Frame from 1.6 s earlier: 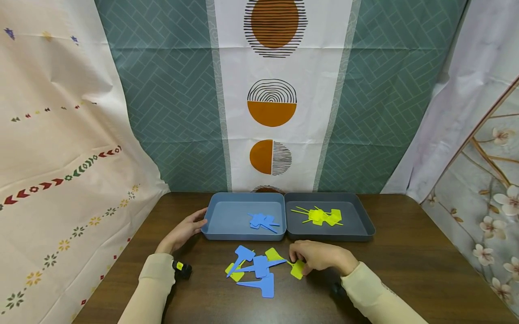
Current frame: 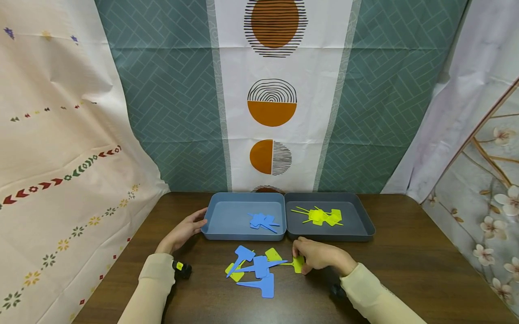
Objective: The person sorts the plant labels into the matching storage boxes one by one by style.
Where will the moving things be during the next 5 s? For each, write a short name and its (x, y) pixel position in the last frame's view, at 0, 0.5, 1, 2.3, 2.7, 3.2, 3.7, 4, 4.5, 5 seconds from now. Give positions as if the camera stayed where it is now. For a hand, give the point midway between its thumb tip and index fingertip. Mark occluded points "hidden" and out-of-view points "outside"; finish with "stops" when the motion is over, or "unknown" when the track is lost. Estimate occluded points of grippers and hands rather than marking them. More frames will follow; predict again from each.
yellow-green plant label: (298, 264) (301, 265) (304, 260) (325, 215) (333, 207) (341, 198) (345, 198) (344, 221) stops
right hand: (296, 267) (298, 266) (301, 261) (322, 213) (329, 205) (335, 196) (337, 195) (339, 195) (330, 192) (321, 194)

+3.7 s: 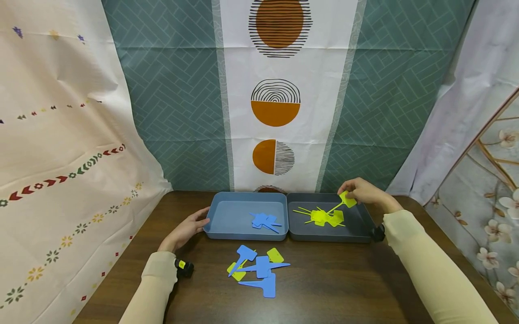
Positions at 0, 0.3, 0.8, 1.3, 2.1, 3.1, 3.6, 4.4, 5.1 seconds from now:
yellow-green plant label: (348, 199) (347, 222) stops
right hand: (340, 196) (342, 196) (333, 193) (324, 195) (309, 213) (271, 247) (260, 263) (258, 273) (258, 269)

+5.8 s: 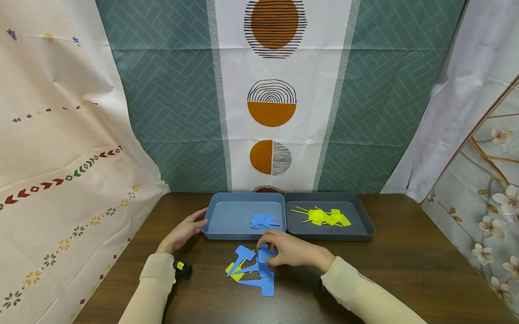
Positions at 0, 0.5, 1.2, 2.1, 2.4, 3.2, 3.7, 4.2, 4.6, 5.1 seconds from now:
blue plant label: (264, 255) (267, 231) (259, 213) (252, 226) stops
right hand: (259, 258) (263, 233) (255, 210) (251, 204) (255, 205) (263, 214) (267, 229) (266, 249) (265, 259) (256, 266)

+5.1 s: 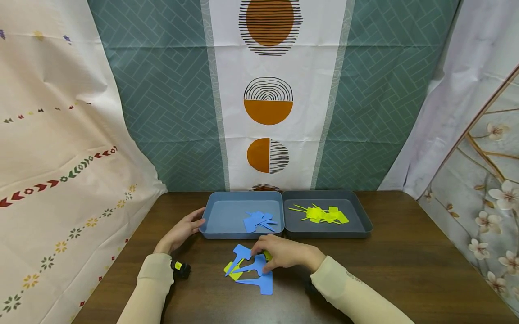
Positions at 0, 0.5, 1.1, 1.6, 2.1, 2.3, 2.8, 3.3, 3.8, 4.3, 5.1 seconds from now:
blue plant label: (260, 264) (261, 263) (264, 257) (267, 233) (265, 208) (263, 206) (258, 204) (256, 222) stops
right hand: (254, 265) (253, 266) (257, 255) (262, 229) (258, 205) (255, 202) (250, 193) (252, 194) (255, 207) (258, 223) (265, 246)

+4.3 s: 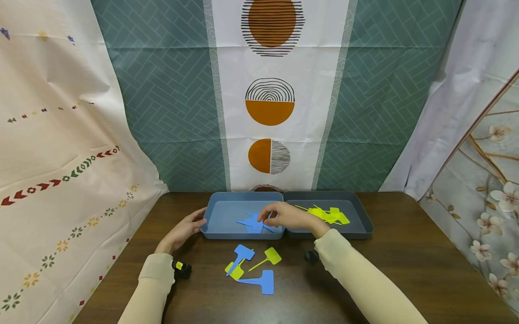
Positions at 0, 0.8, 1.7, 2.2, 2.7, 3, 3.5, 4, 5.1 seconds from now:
yellow-green plant label: (272, 256) (272, 256) (272, 256) (275, 257) (279, 257) (275, 256) (278, 240) (290, 223) (314, 206)
right hand: (259, 224) (267, 246) (267, 259) (268, 261) (272, 261) (270, 260) (269, 241) (282, 223) (309, 205)

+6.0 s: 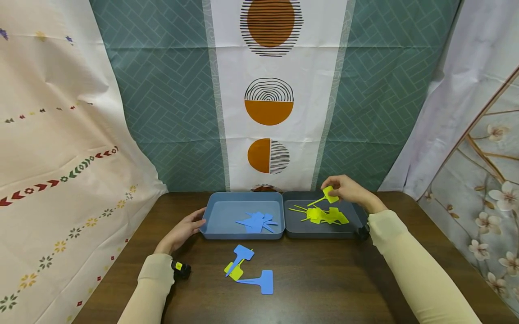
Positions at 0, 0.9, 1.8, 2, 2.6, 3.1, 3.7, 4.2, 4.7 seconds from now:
yellow-green plant label: (330, 193) (329, 214) stops
right hand: (323, 192) (328, 188) (314, 193) (309, 197) (302, 205) (294, 214) (274, 241) (266, 262) (259, 273)

